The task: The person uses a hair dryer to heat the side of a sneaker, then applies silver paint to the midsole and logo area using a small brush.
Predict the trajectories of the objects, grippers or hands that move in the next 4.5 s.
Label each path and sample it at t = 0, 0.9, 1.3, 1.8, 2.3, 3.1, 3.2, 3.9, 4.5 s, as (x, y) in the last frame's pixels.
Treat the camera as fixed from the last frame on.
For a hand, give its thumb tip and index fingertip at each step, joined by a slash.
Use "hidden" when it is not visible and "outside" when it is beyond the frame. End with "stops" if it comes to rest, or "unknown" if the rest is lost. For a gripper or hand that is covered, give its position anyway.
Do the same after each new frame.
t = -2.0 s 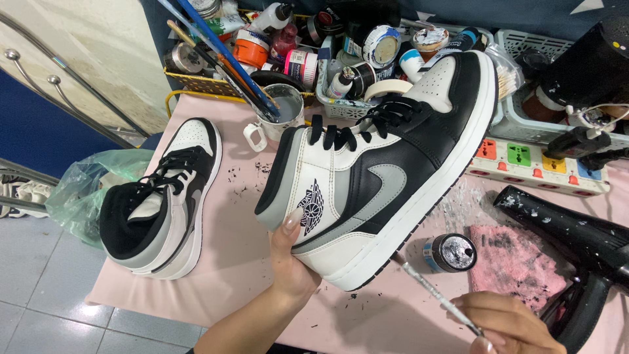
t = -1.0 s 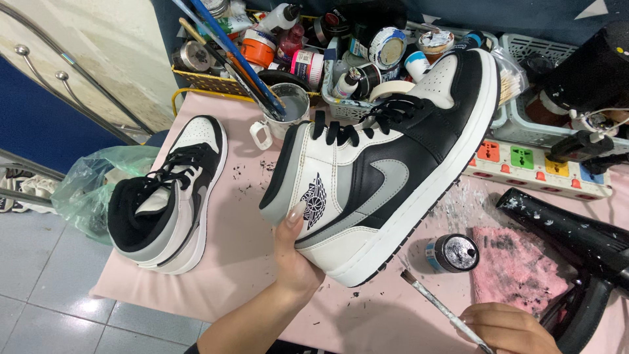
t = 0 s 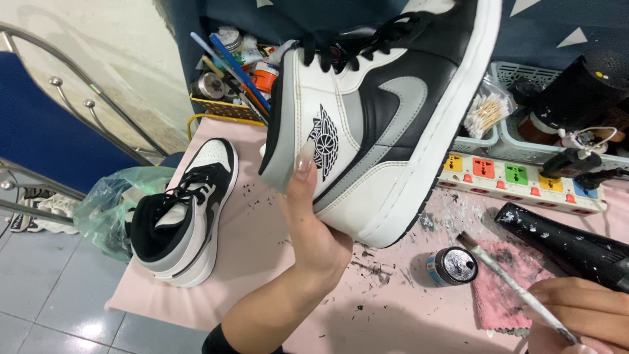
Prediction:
black, white and grey high-top sneaker: (381, 113) (407, 121) (407, 121) (407, 122) (406, 122) (405, 123) (406, 123) (407, 125) (424, 127)
small paint-stained brush: (529, 299) (490, 312) (486, 310) (479, 309) (475, 309) (473, 311) (477, 309) (519, 307) outside
left hand: (305, 160)/(316, 126) (330, 169)/(332, 137) (330, 169)/(335, 135) (330, 169)/(334, 135) (329, 169)/(334, 135) (329, 169)/(333, 134) (329, 170)/(333, 134) (324, 169)/(339, 136) (317, 162)/(345, 137)
right hand: (555, 349)/(538, 312) (512, 332)/(510, 310) (512, 332)/(506, 310) (503, 333)/(498, 311) (501, 333)/(498, 312) (497, 332)/(492, 310) (497, 328)/(492, 307) (529, 339)/(526, 314) (580, 320)/(596, 308)

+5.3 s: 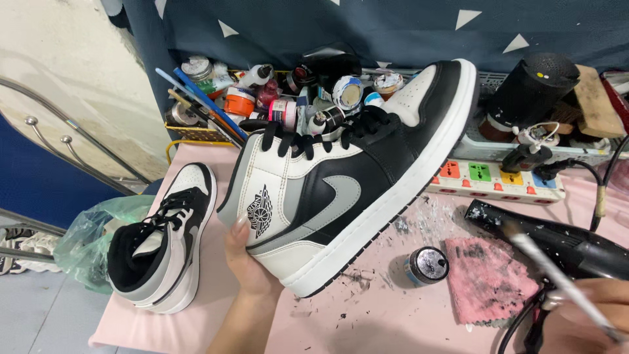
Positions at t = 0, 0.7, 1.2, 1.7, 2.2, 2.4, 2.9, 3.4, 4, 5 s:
black, white and grey high-top sneaker: (334, 187) (338, 207) (351, 219) stops
small paint-stained brush: (568, 287) (484, 313) (461, 320) (460, 321) (458, 320) (455, 322) (454, 318) (454, 314) (456, 314) (465, 311)
left hand: (240, 224)/(273, 196) (257, 248)/(286, 217) (258, 261)/(288, 239) (258, 261)/(291, 240) (258, 261)/(290, 239) (259, 261)/(291, 238) (259, 262)/(290, 237) (261, 262)/(291, 235) (259, 262)/(288, 232) (262, 261)/(291, 237)
right hand: (551, 320)/(557, 311) (490, 320)/(506, 323) (488, 343)/(492, 330) (486, 341)/(486, 324) (482, 339)/(487, 319) (480, 340)/(481, 321) (477, 338)/(480, 318) (474, 332)/(481, 315) (478, 336)/(486, 317) (478, 331)/(488, 315)

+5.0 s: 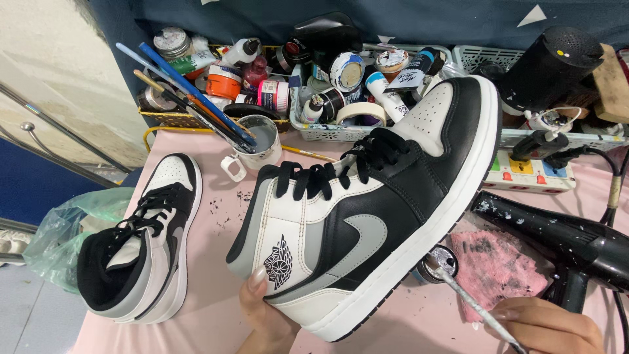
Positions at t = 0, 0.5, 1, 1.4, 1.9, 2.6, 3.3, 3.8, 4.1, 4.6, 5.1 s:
black, white and grey high-top sneaker: (357, 217) (357, 216) (353, 207) (347, 198) (352, 197) stops
small paint-stained brush: (486, 316) (482, 318) (610, 307) (578, 336) (574, 335) (558, 329) (551, 320) (549, 330) (552, 322) (547, 326) (577, 298)
left hand: (262, 270)/(292, 238) (263, 271)/(293, 243) (263, 257)/(292, 224) (271, 245)/(298, 206) (277, 241)/(301, 208) (279, 244)/(303, 209) (282, 241)/(305, 209) stops
right hand: (501, 338)/(513, 321) (500, 338)/(506, 321) (571, 331)/(571, 320) (547, 318)/(558, 321) (532, 314)/(546, 316) (514, 312)/(527, 307) (508, 306)/(519, 302) (505, 312)/(512, 309) (512, 304)/(516, 302) (506, 307)/(509, 303) (543, 281)/(549, 275)

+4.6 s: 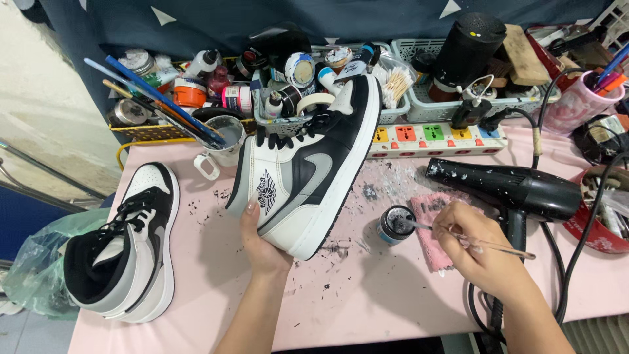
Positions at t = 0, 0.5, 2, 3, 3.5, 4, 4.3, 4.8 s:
small paint-stained brush: (470, 239) (491, 216) (462, 234) (421, 260) (419, 257) (417, 255) (415, 254) (411, 257)
left hand: (252, 202)/(272, 180) (251, 203)/(272, 181) (241, 211)/(265, 182) (235, 227)/(263, 198) (237, 229)/(263, 201) stops
right hand: (440, 233)/(441, 229) (466, 208)/(470, 203) (467, 234)/(482, 229) (450, 265)/(439, 254) (447, 264)/(436, 254) (447, 263)/(433, 252) (444, 262)/(431, 252) (436, 266)/(425, 255)

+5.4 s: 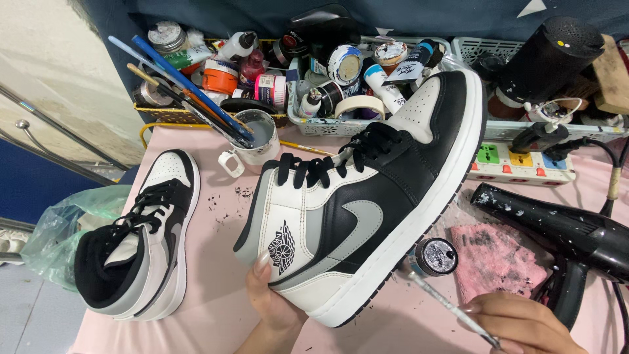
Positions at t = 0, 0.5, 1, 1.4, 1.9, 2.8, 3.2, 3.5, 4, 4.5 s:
small paint-stained brush: (461, 315) (457, 322) (478, 310) (477, 308) (468, 310) (471, 306) (476, 303) (475, 303) (483, 306) (473, 306)
right hand: (492, 337)/(480, 318) (492, 340)/(480, 321) (517, 332)/(502, 313) (508, 325)/(493, 307) (501, 332)/(491, 316) (502, 327)/(495, 320) (501, 325)/(503, 326) (500, 325)/(503, 331) (514, 325)/(497, 309) (507, 329)/(495, 308)

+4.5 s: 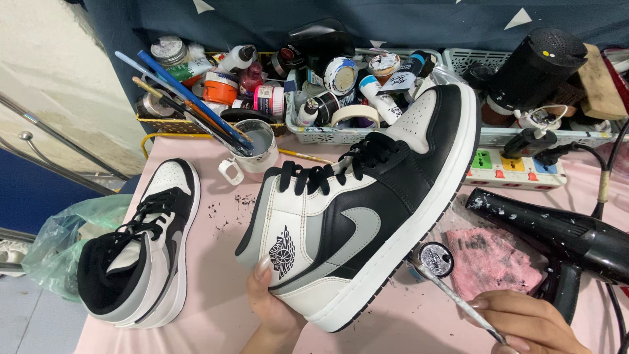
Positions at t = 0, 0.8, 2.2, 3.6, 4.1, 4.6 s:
small paint-stained brush: (468, 309) (464, 311) (468, 308) (457, 315) stops
right hand: (501, 331)/(489, 311) (495, 329)/(490, 326) (498, 330)/(501, 331) (492, 335)/(484, 318) (489, 336)/(476, 316) (486, 337)/(473, 317)

